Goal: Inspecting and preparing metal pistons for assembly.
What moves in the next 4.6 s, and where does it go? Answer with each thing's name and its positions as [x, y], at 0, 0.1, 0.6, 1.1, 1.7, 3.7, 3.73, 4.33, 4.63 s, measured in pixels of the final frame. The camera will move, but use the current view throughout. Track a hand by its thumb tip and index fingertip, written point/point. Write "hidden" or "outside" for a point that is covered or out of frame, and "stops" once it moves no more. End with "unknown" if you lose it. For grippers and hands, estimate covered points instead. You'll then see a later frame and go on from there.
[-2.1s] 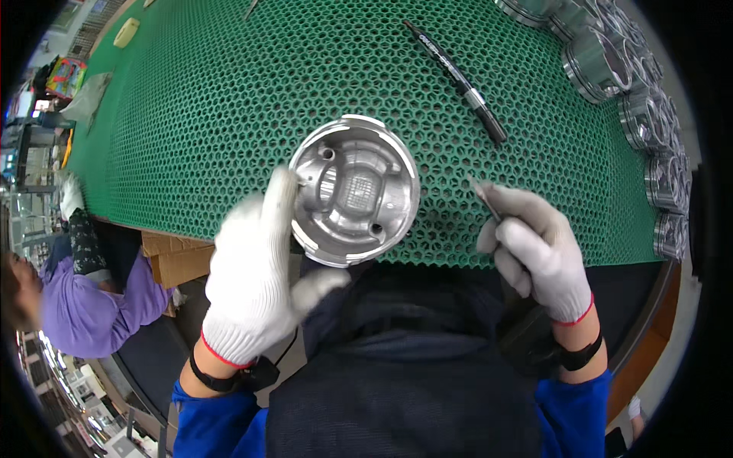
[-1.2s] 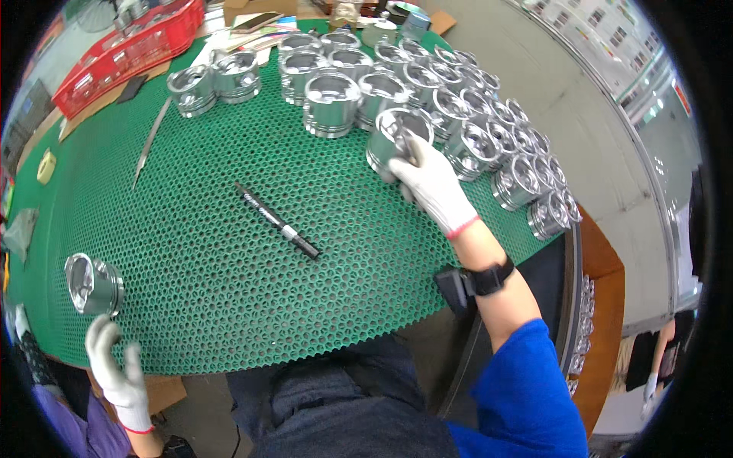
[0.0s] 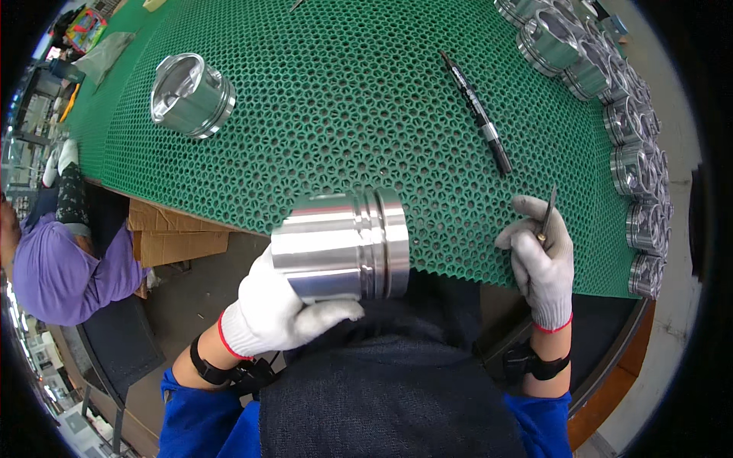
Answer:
silver metal piston: [341, 246] [346, 256] [367, 288] [359, 229] [375, 161] [395, 183] [396, 183] [375, 187] [209, 85]
silver metal piston: [636, 169] [636, 169] [636, 169] [636, 169] [636, 169] [636, 169] [636, 169] [636, 169] [653, 233]
thin metal deburring scraper: [547, 215] [545, 211] [542, 211] [531, 210] [438, 174] [449, 267] [452, 267] [514, 249] [648, 259]
left hand: [355, 312]/[356, 273] [356, 320]/[358, 281] [337, 330]/[359, 291] [347, 291]/[363, 248] [351, 156]/[356, 135] [389, 261]/[392, 233] [389, 262]/[391, 233] [310, 301]/[299, 239] [191, 126]/[186, 105]
right hand: [518, 229]/[513, 202] [517, 228]/[512, 200] [516, 234]/[509, 203] [520, 232]/[504, 202] [460, 195]/[427, 165] [469, 261]/[420, 250] [477, 256]/[419, 247] [508, 275]/[499, 234] [638, 253]/[656, 247]

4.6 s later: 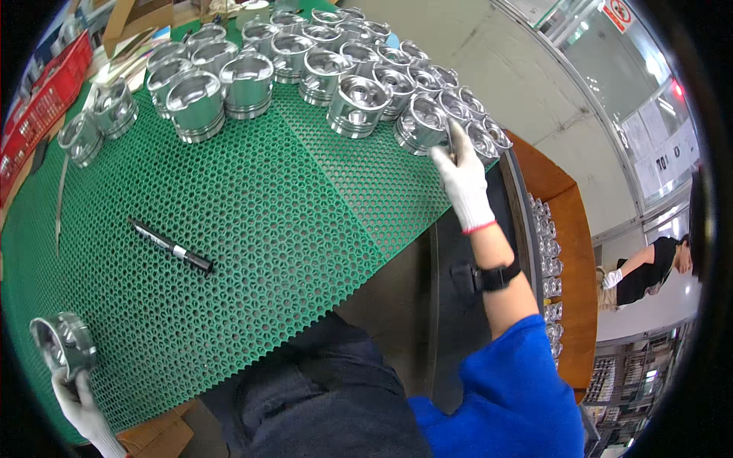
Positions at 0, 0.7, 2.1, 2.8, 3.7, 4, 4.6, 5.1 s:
silver metal piston: [420, 124] [172, 323] [179, 386] [124, 367] [139, 363] [133, 369] [135, 340] [152, 351]
thin metal deburring scraper: [450, 140] [258, 295] [245, 289] [258, 300] [235, 395] [255, 312] [168, 302] [211, 332]
left hand: [78, 376]/[66, 364] [193, 396]/[171, 386] [199, 411]/[174, 392] [149, 398]/[118, 380] [205, 394]/[177, 381] [186, 400]/[149, 388] [142, 349]/[125, 337] [208, 382]/[183, 372]
right hand: [432, 150]/[450, 121] [251, 325]/[240, 292] [254, 302]/[237, 291] [266, 307]/[247, 284] [218, 392]/[219, 401] [238, 289]/[220, 289] [208, 311]/[171, 302] [250, 333]/[214, 325]

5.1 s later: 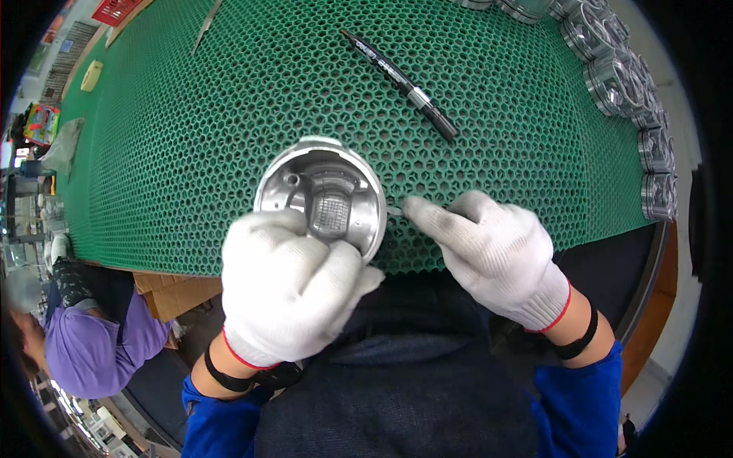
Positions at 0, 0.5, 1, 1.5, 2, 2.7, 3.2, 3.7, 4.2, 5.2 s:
silver metal piston: [321, 203] [321, 205] [330, 222] [339, 204] [201, 152] [114, 122] [114, 122] [114, 122] hidden hidden
silver metal piston: hidden hidden hidden outside outside [265, 2] [275, 256] [289, 289] [272, 283] [238, 234]
thin metal deburring scraper: [403, 213] [429, 262] [462, 246] [518, 170] [520, 191] [534, 198] [536, 176] [543, 167] [547, 168] [519, 207]
left hand: [373, 276]/[355, 252] [356, 292]/[355, 256] [350, 315]/[335, 255] [319, 286]/[319, 255] [169, 48]/[167, 15] [256, 33]/[246, 22] [298, 321]/[247, 259] [234, 291]/[261, 272] [281, 309]/[267, 267] [272, 283]/[256, 241]
right hand: [450, 238]/[417, 207] [448, 274]/[415, 256] [468, 242]/[436, 242] [527, 184]/[504, 161] [534, 201]/[503, 187] [555, 204]/[508, 195] [545, 184]/[517, 156] [547, 178]/[526, 150] [548, 176]/[529, 151] [522, 188]/[494, 157]

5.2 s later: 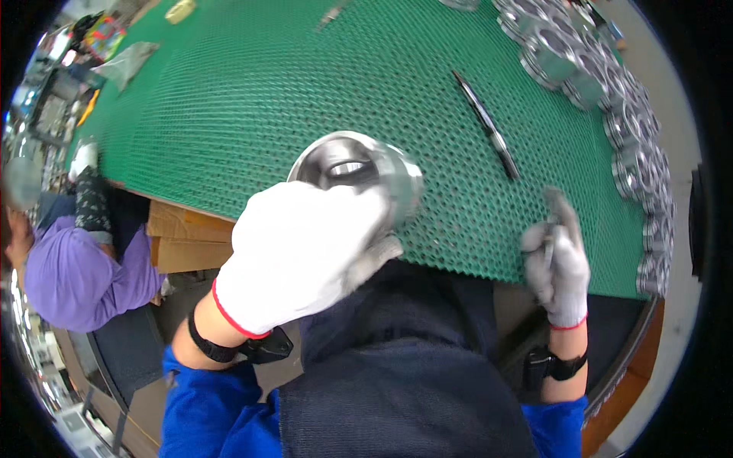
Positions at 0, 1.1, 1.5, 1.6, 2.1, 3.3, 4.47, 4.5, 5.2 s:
silver metal piston: [355, 189] [381, 214] [381, 175] [388, 180] [407, 151] [226, 98] hidden hidden hidden
silver metal piston: [637, 174] [637, 174] [637, 174] [637, 174] [637, 174] [639, 174] [451, 186] [442, 184] [366, 218]
thin metal deburring scraper: [550, 246] [456, 287] [535, 242] [517, 265] [469, 187] [650, 202] [567, 220] [567, 221] [556, 219]
left hand: [360, 245]/[357, 204] [403, 293]/[404, 259] [416, 300]/[404, 251] [393, 266]/[368, 217] [398, 201]/[397, 179] [215, 128]/[209, 104] [392, 233]/[414, 208] [388, 229]/[408, 203] [355, 280]/[344, 240]
right hand: [558, 230]/[538, 205] [457, 275]/[425, 273] [557, 240]/[532, 203] [553, 256]/[527, 213] [477, 214]/[452, 179] [638, 200]/[648, 188] [536, 239]/[538, 210] [535, 241]/[536, 212] [530, 237]/[528, 212]

